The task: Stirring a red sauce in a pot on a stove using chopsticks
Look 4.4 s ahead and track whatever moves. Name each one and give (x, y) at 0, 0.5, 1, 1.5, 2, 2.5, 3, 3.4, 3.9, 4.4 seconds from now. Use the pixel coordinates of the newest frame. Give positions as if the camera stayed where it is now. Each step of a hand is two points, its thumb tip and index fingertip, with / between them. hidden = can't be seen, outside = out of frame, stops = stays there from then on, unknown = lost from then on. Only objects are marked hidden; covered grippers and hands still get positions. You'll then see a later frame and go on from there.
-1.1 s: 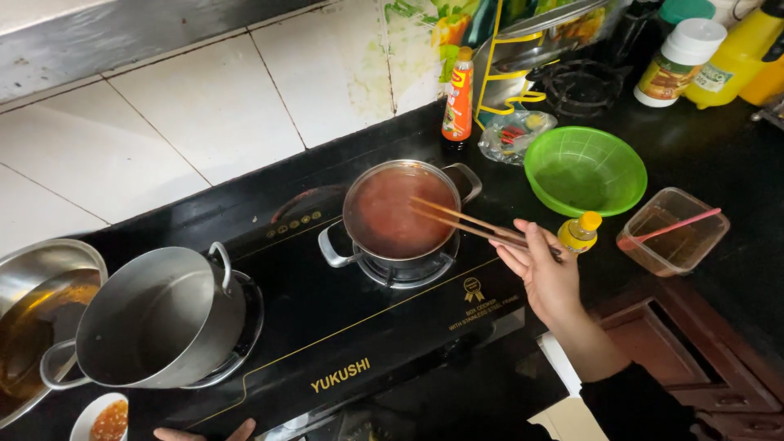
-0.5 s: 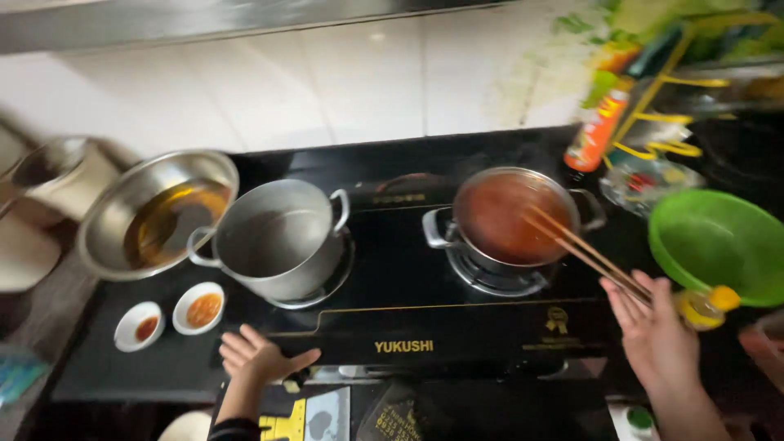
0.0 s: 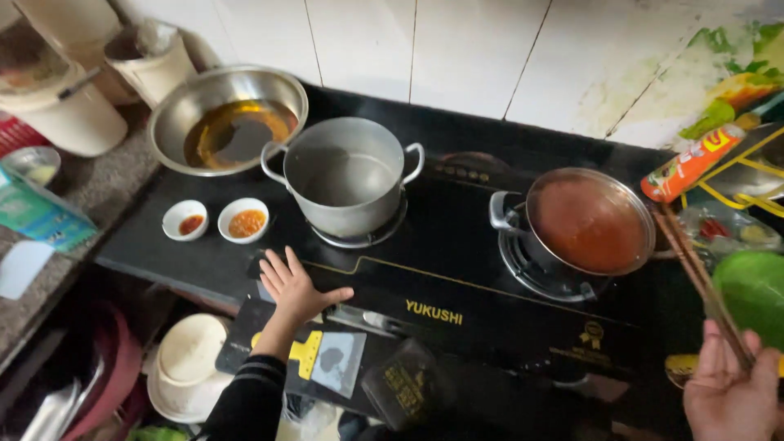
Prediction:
wooden chopsticks: (703, 284) (668, 305) (635, 325) (624, 336) stops
dark plastic container with gold lettering: (405, 385) (418, 388) (412, 380) (412, 380) (412, 380) (412, 380) (412, 380) (412, 384) (395, 376) (272, 290)
left hand: (354, 291)/(285, 250) (416, 429)/(415, 386) (405, 352)/(406, 344) (268, 152)/(271, 168) (273, 146)/(274, 174) (281, 156)/(276, 175) (281, 148)/(278, 173) (281, 220)/(271, 194) (388, 411)/(407, 372) (276, 291)/(278, 295)
right hand: (772, 347)/(746, 339) (753, 395)/(745, 390) (562, 370)/(599, 342) (557, 375)/(568, 357) (536, 377)/(532, 358) (512, 386)/(503, 377) (483, 400)/(471, 393) (424, 413)/(448, 384) (429, 405)/(432, 398) (363, 365)/(363, 348)

